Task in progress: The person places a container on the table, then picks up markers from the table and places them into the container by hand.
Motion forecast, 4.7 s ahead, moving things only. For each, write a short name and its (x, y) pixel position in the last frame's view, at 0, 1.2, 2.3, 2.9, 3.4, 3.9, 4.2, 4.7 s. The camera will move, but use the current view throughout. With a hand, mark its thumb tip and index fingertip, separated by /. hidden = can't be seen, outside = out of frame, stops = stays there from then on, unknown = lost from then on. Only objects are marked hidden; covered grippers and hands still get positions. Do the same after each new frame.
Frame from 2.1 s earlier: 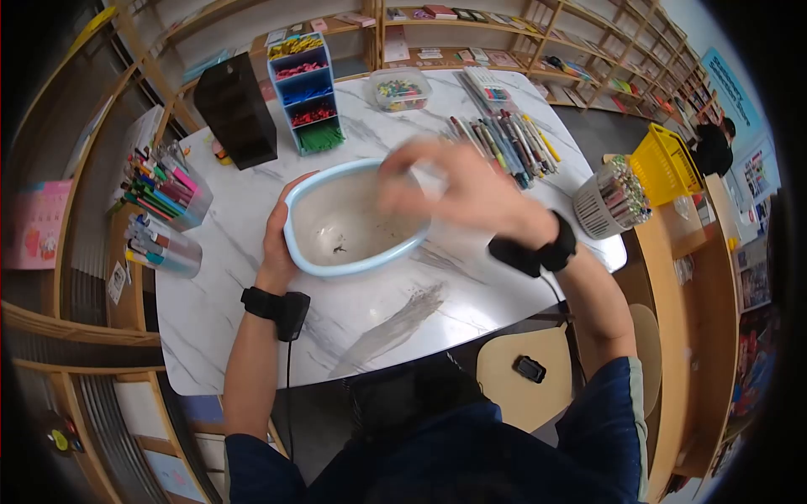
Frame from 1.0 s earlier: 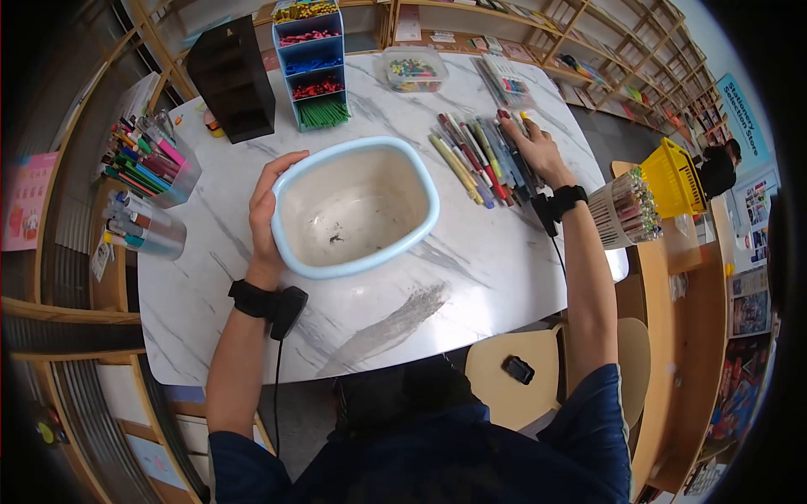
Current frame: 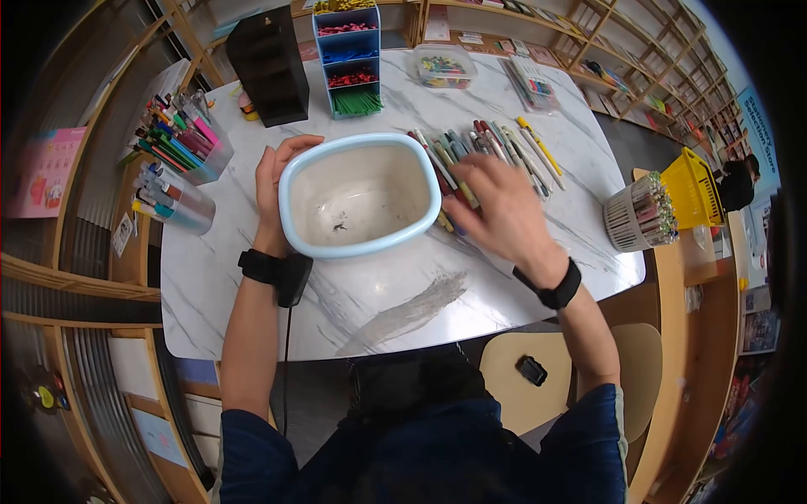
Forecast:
yellow marker and white pen bunch: (538, 150) (543, 119) (368, 219) stops
gray and white pen bunch: (523, 161) (523, 161) (523, 161) (508, 159) (499, 156) (496, 152) (496, 150) (385, 194)
left hand: (276, 148)/(320, 140) (297, 143)/(346, 158) (293, 146)/(346, 160) (283, 148)/(337, 168) (288, 146)/(344, 164) stops
right hand: (454, 206)/(459, 173) (556, 145)/(564, 147) (483, 147)/(471, 127) (503, 169)/(521, 155) (497, 169)/(514, 166) (501, 163)/(508, 156) (503, 160)/(505, 146) (421, 193)/(398, 168)

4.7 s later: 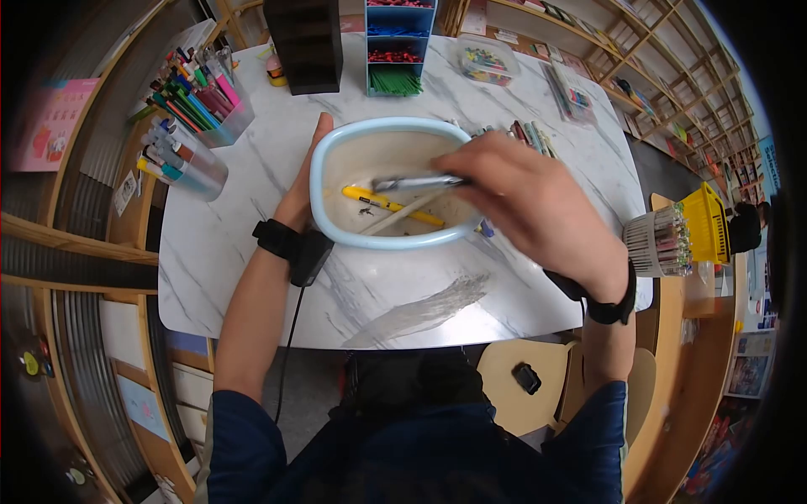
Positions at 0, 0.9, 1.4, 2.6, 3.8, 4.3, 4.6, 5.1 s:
gray and white pen bunch: (422, 183) (380, 218) stops
pale green, white and black pen bunch: hidden (560, 171) (558, 164) (569, 152) (577, 115) (410, 167) (377, 192) (396, 203)
right hand: (476, 190)/(456, 159) (568, 160)/(571, 160) (561, 164)/(566, 165) (575, 171)/(581, 164) (558, 123)/(565, 129) (419, 189)/(425, 168) (391, 207)/(389, 187) (410, 163)/(388, 141)

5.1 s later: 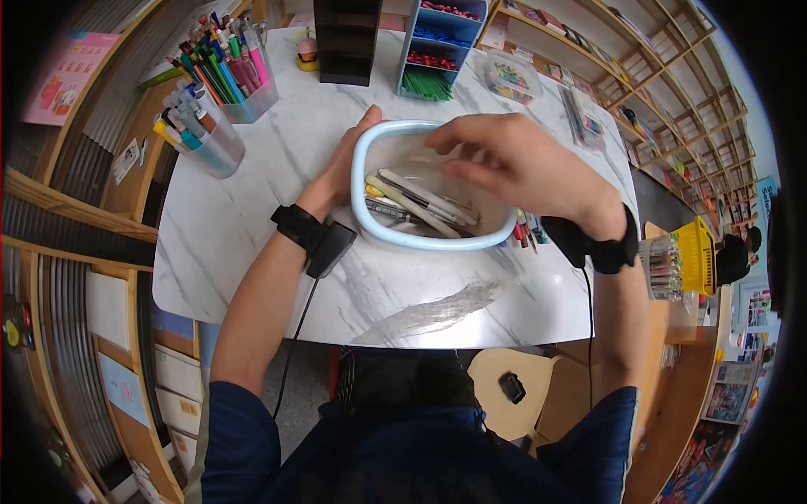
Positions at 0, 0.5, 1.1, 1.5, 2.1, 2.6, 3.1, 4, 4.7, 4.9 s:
red, light blue and cream pen bunch: (551, 178) (551, 178) (556, 170) (554, 168) (568, 146) (448, 166) (421, 192) stops
navy and purple pen bunch: hidden hidden hidden hidden (563, 180) (563, 180) (563, 180) (559, 178) (561, 172) (570, 161)
right hand: (457, 167)/(437, 143) (567, 186)/(577, 185) (563, 190)/(570, 192) (561, 188)/(572, 188) (578, 175)/(581, 169) (506, 194)/(493, 162) (545, 180)/(540, 149) (566, 197)/(574, 194) (571, 191)/(573, 186) (577, 185)/(580, 178)

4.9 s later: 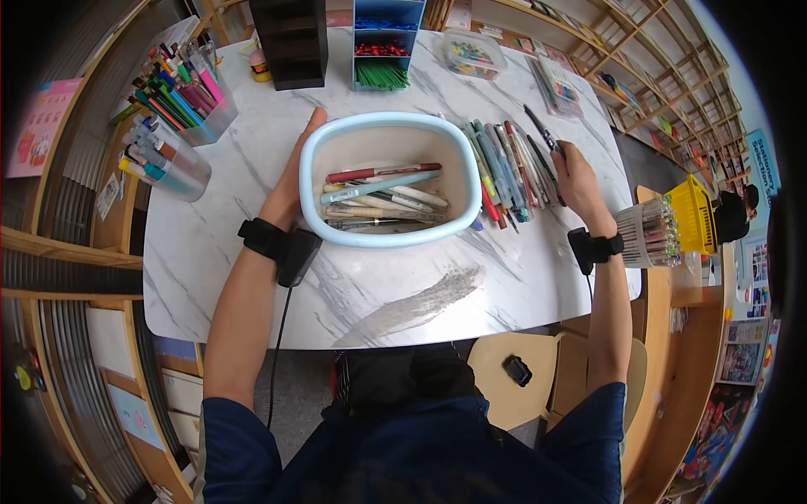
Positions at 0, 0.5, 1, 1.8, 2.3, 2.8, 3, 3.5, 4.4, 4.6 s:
white tub with light blue rim: (390, 180) (393, 179) (394, 179) (400, 181) (400, 180) (390, 182) (394, 183) (388, 187) (343, 158) (346, 163)
navy and purple pen bunch: (542, 131) (415, 156) (374, 189) (364, 187) (346, 169) stops
blue, white and dark green pen bunch: hidden hidden hidden hidden (534, 183) (541, 158) stops
left hand: (313, 111)/(358, 134) (319, 114)/(363, 138) (322, 114)/(363, 139) (324, 113)/(359, 143) (324, 113)/(360, 146) (309, 110)/(362, 130) (317, 114)/(366, 120) (329, 154)/(359, 138) (274, 119)/(318, 108) (264, 103)/(318, 112)
right hand: (553, 156)/(556, 148) (475, 177)/(458, 140) (438, 183)/(428, 154) (415, 193)/(379, 170) (454, 131)/(430, 101) (546, 178)/(554, 173) (543, 178)/(554, 173) (547, 172)/(554, 176) (546, 177)/(552, 169) (547, 178)/(555, 168)

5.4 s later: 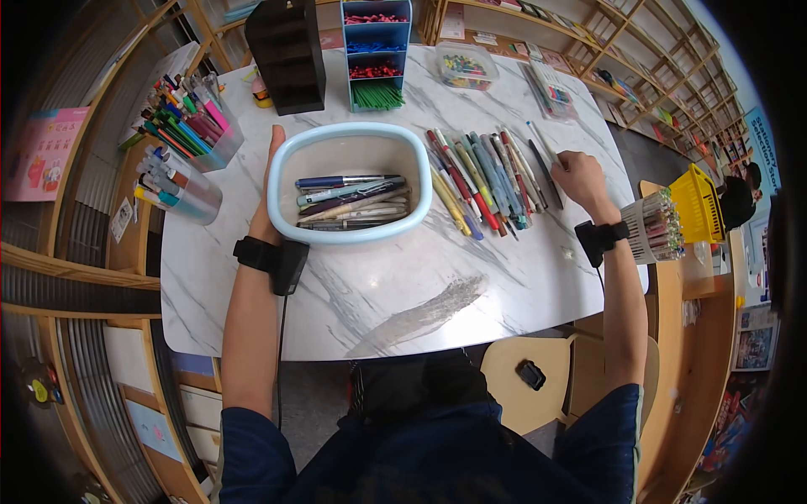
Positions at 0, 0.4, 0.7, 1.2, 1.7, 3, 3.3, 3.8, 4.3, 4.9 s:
blue, white and dark green pen bunch: (546, 154) (540, 162) (539, 163) (547, 155) (363, 92) (341, 204) stops
gray-blue pen: (503, 180) (503, 180) (503, 180) (503, 180) (503, 180) (503, 180) (494, 163) (491, 154) (468, 115) (356, 193)
left hand: (273, 127)/(329, 145) (279, 126)/(330, 144) (284, 130)/(330, 150) (287, 126)/(332, 147) (284, 128)/(330, 144) (283, 129)/(325, 145) (281, 129)/(322, 145) (286, 129)/(327, 146) stops
right hand: (556, 171)/(561, 169) (556, 182)/(558, 182) (550, 183)/(557, 183) (562, 172)/(566, 173) (374, 146)/(373, 133) (495, 190)/(522, 183) (496, 186)/(521, 181) (504, 180)/(517, 181) (515, 146)/(506, 139) (398, 170)/(367, 139)

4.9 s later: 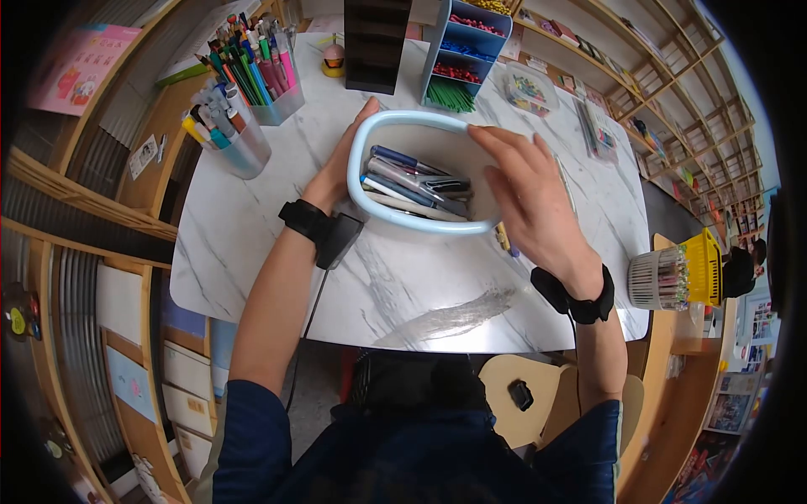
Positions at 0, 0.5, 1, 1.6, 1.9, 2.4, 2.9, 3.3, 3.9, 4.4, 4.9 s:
yellow pencil and white pen bunch: (570, 201) (570, 201) (573, 192) (575, 186) (574, 183) (577, 179) (599, 140) (461, 68) (418, 185) stops
right hand: (493, 174)/(474, 137) (596, 212)/(602, 204) (573, 206)/(578, 203) (579, 204)/(585, 206) (577, 201)/(589, 199) (577, 199)/(590, 199) (590, 165)/(594, 168) (466, 102)/(468, 100) (454, 181)/(456, 172) (462, 179)/(455, 162) (569, 188)/(577, 186)

